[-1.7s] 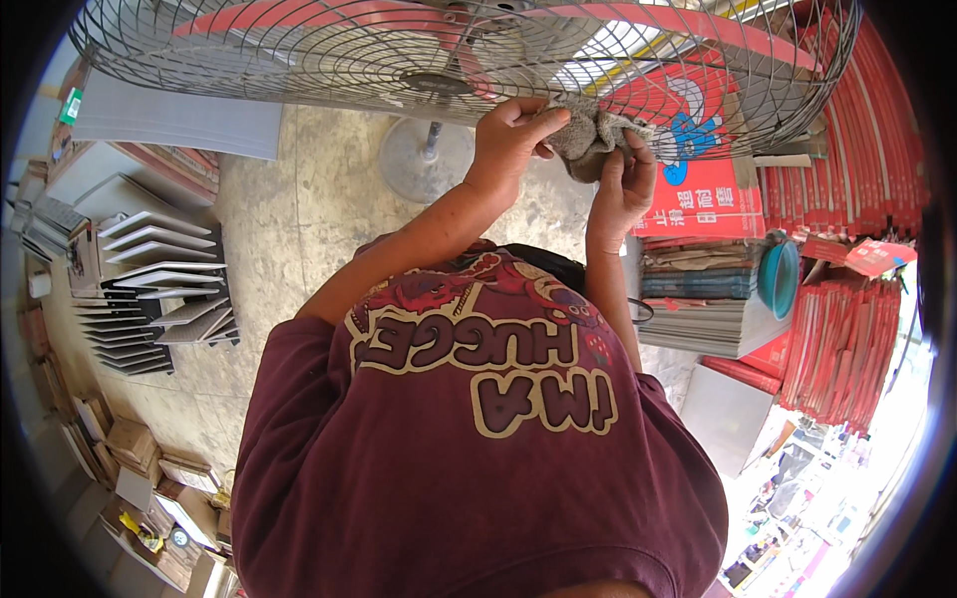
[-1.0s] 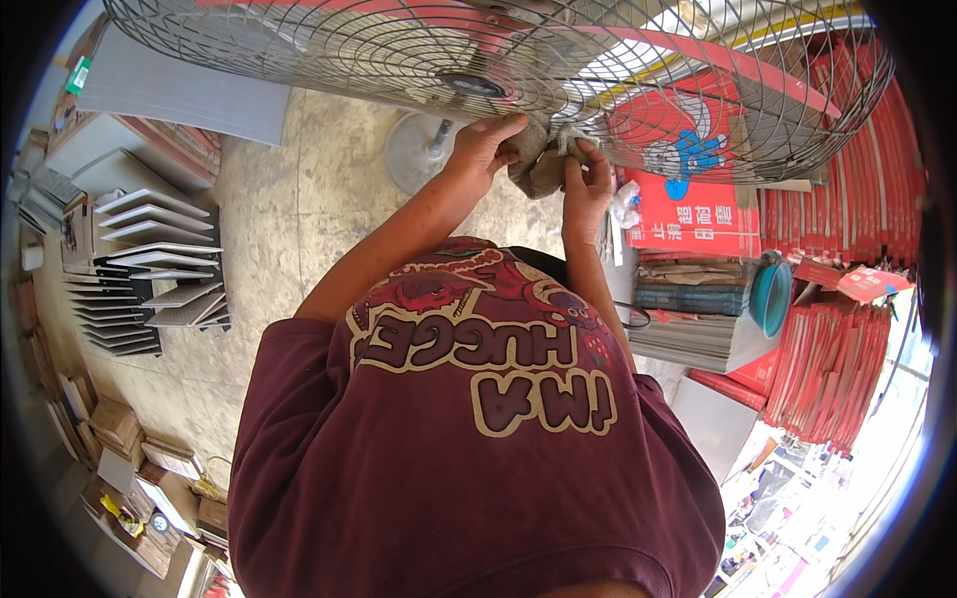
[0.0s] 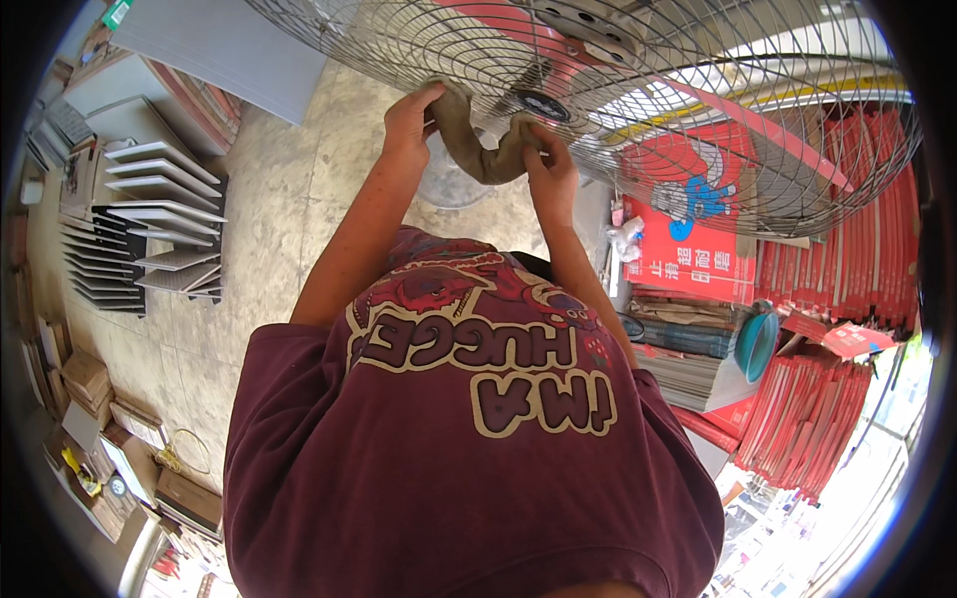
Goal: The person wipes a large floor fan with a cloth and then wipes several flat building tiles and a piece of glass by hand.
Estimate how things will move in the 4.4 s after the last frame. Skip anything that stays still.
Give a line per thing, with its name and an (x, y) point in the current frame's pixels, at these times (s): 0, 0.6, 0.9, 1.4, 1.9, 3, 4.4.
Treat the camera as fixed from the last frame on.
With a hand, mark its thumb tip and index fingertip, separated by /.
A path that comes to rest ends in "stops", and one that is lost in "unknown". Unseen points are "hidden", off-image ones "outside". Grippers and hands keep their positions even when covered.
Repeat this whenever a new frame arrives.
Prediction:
gray-brown cleaning cloth: (481, 158) (444, 122) (470, 130) (531, 167) (527, 141) (574, 165) (546, 159)
left hand: (439, 87)/(440, 89) (405, 49)/(400, 52) (422, 65)/(419, 73) (497, 99)/(486, 97) (498, 89)/(486, 90) (574, 131)/(561, 115) (543, 112)/(530, 105)
right hand: (529, 149)/(534, 128) (490, 123)/(493, 96) (523, 145)/(526, 122) (584, 174)/(591, 152) (572, 143)/(574, 120) (605, 172)/(621, 150) (574, 157)/(588, 132)

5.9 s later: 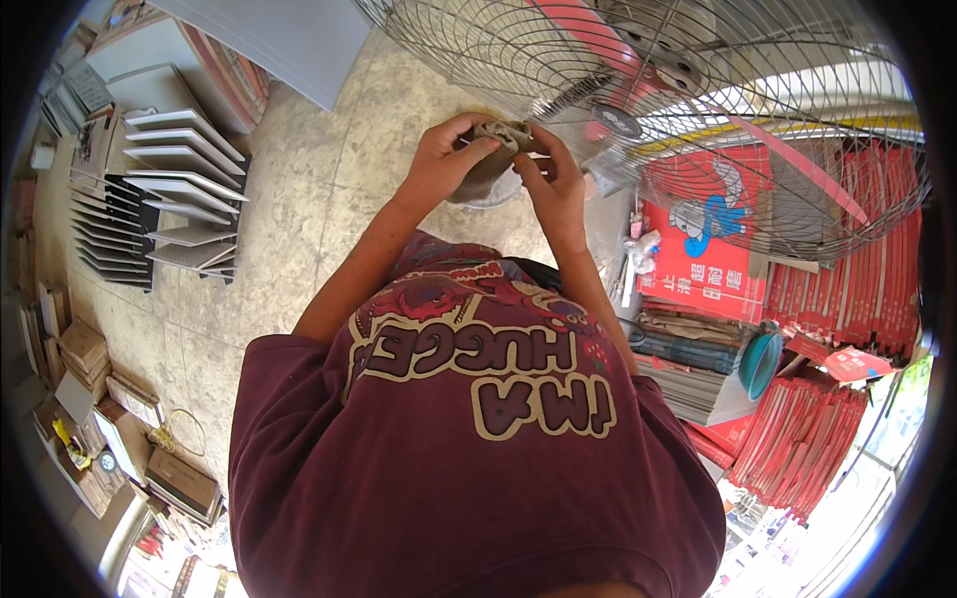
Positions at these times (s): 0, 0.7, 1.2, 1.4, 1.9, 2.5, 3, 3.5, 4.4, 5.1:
gray-brown cleaning cloth: (487, 161) (484, 166) (466, 192) (462, 205) (391, 198) (273, 171) (256, 161) (266, 89) (287, 66) (284, 61)
left hand: (492, 142)/(496, 125) (478, 171)/(476, 144) (464, 210)/(464, 195) (461, 224)/(461, 209) (380, 196)/(387, 186) (255, 179)/(266, 170) (233, 155)/(242, 162) (257, 105)/(258, 106) (273, 98)/(276, 80) (255, 89)/(261, 71)
right hand: (520, 158)/(528, 133) (518, 164)/(525, 154) (484, 197)/(488, 190) (470, 202)/(477, 196) (409, 177)/(410, 174) (291, 162)/(295, 157) (281, 121)/(288, 118) (282, 53)/(286, 49) (307, 36)/(312, 28) (309, 19)/(317, 11)

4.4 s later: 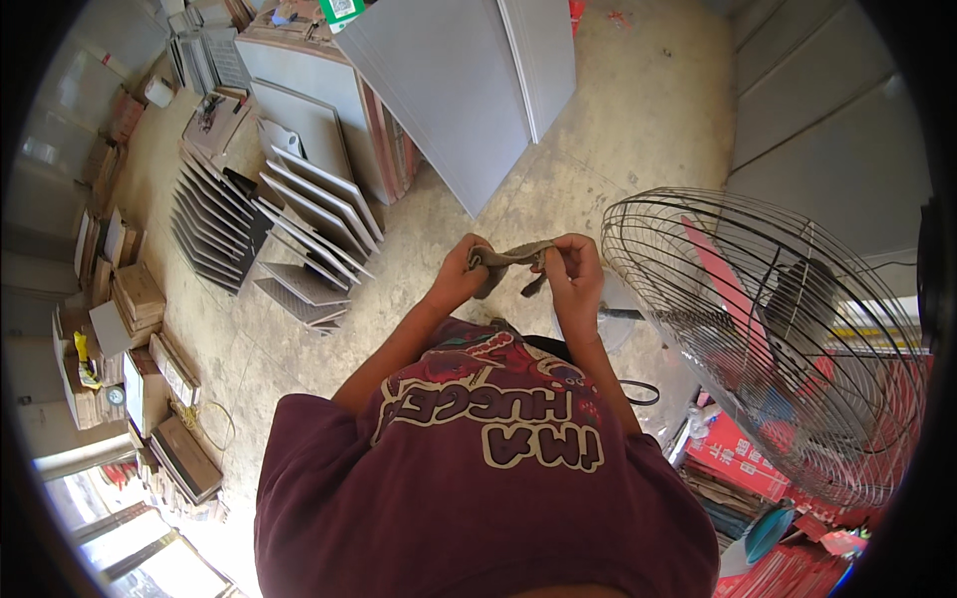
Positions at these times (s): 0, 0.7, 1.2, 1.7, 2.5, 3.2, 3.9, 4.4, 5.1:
gray-brown cleaning cloth: (513, 257) (506, 243) (448, 195) (386, 150) (306, 141) (303, 136) (251, 117) (263, 160) (326, 195)
left hand: (482, 270)/(489, 252) (456, 237)/(466, 219) (412, 205)/(415, 197) (354, 169)/(356, 166) (279, 181)/(281, 184) (281, 188)/(282, 191) (211, 165)/(209, 169) (248, 213)/(248, 215) (356, 265)/(361, 269)
right hand: (551, 252)/(557, 246) (556, 232)/(564, 224) (494, 168)/(497, 153) (422, 118)/(423, 105) (323, 89)/(319, 89) (306, 80)/(303, 82) (261, 61)/(260, 64) (292, 121)/(290, 123) (338, 159)/(340, 166)

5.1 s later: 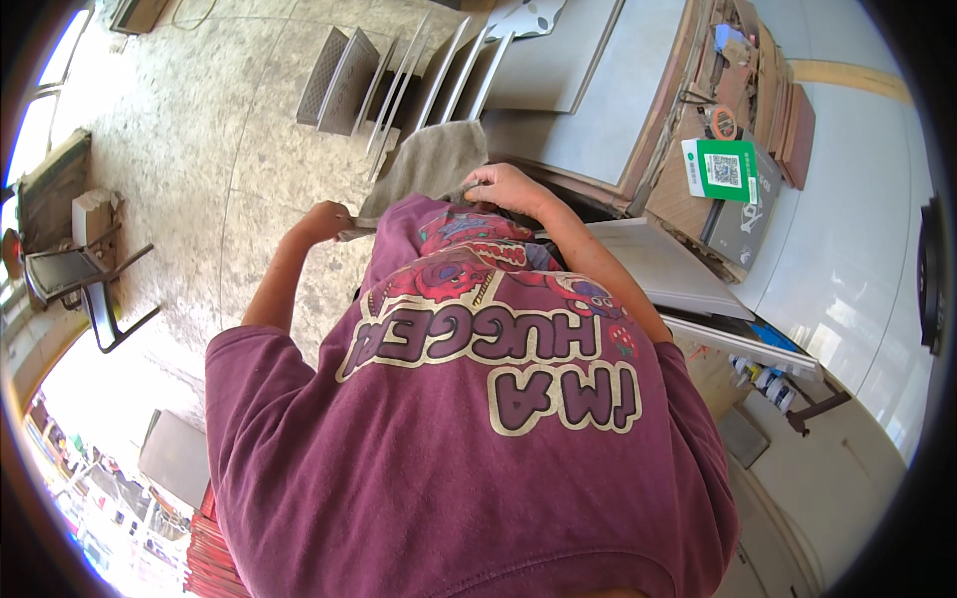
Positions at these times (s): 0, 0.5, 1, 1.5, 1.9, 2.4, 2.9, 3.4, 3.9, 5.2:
gray-brown cleaning cloth: (426, 164) (414, 152) (478, 32) (431, 158) (430, 168) (453, 158) (455, 94) (427, 56) (404, 164) (426, 174)
left hand: (350, 224)/(348, 226) (327, 120)/(330, 122) (388, 14)/(388, 6) (361, 190)/(361, 190) (372, 242)/(369, 240) (432, 163)/(440, 146) (412, 44)/(417, 38) (352, 78)/(353, 73) (356, 229)/(358, 230) (361, 194)/(361, 196)
right hand: (468, 195)/(463, 191) (501, 144)/(496, 140) (567, 85)/(564, 76) (477, 199)/(472, 194) (474, 199)/(469, 194) (474, 159)/(470, 150) (519, 73)/(517, 66) (489, 95)/(487, 87) (452, 197)/(448, 193) (474, 185)/(470, 182)

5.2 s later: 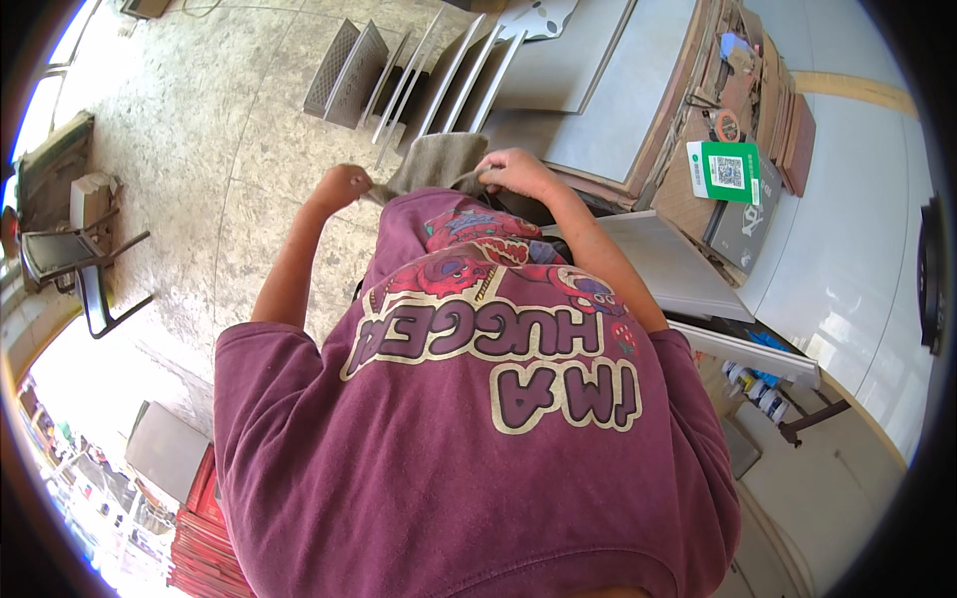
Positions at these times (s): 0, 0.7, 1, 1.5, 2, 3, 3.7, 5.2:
gray-brown cleaning cloth: (435, 163) (455, 46) (428, 146) (423, 85) (423, 89) (410, 154) (403, 173) (313, 218)
left hand: (368, 181)/(368, 183) (374, 69)/(374, 64) (366, 187)/(366, 189) (348, 59)/(350, 54) (362, 131)/(360, 131) (370, 213)/(364, 215) (361, 252)/(360, 251) (272, 247)/(274, 250)
right hand: (484, 175)/(480, 173) (536, 93)/(535, 85) (485, 178)/(481, 173) (526, 63)/(524, 56) (486, 138)/(484, 132) (459, 188)/(456, 181) (441, 207)/(438, 198) (336, 214)/(336, 207)

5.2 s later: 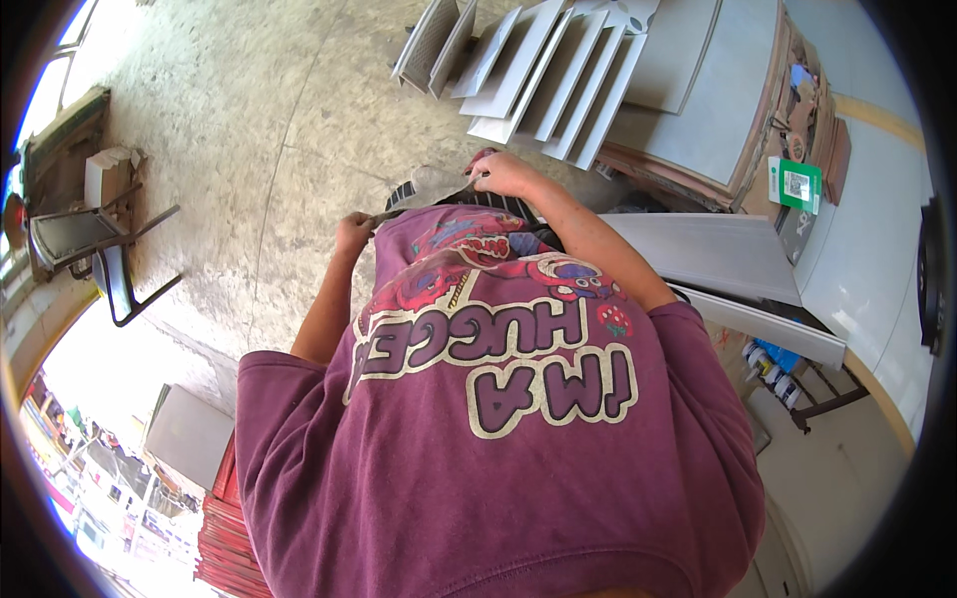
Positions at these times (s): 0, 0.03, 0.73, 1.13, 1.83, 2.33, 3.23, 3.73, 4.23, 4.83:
gray-brown cleaning cloth: (434, 188) (432, 186) (440, 136) (450, 76) (459, 30) (442, 85) (434, 120) (415, 99) (401, 125) (375, 149)
left hand: (372, 218)/(371, 221) (372, 216)/(371, 218) (380, 165)/(379, 166) (378, 64)/(377, 64) (394, 50)/(393, 46) (380, 49)/(380, 52) (370, 112)/(370, 114) (356, 112)/(358, 112) (345, 123)/(345, 121) (316, 166)/(313, 165)
right hand: (477, 187)/(472, 179) (478, 184)/(474, 177) (493, 128)/(487, 119) (527, 49)/(526, 46) (517, 73)/(517, 67) (519, 62)/(518, 59) (497, 106)/(496, 102) (479, 109)/(480, 105) (459, 129)/(461, 125) (434, 144)/(433, 139)

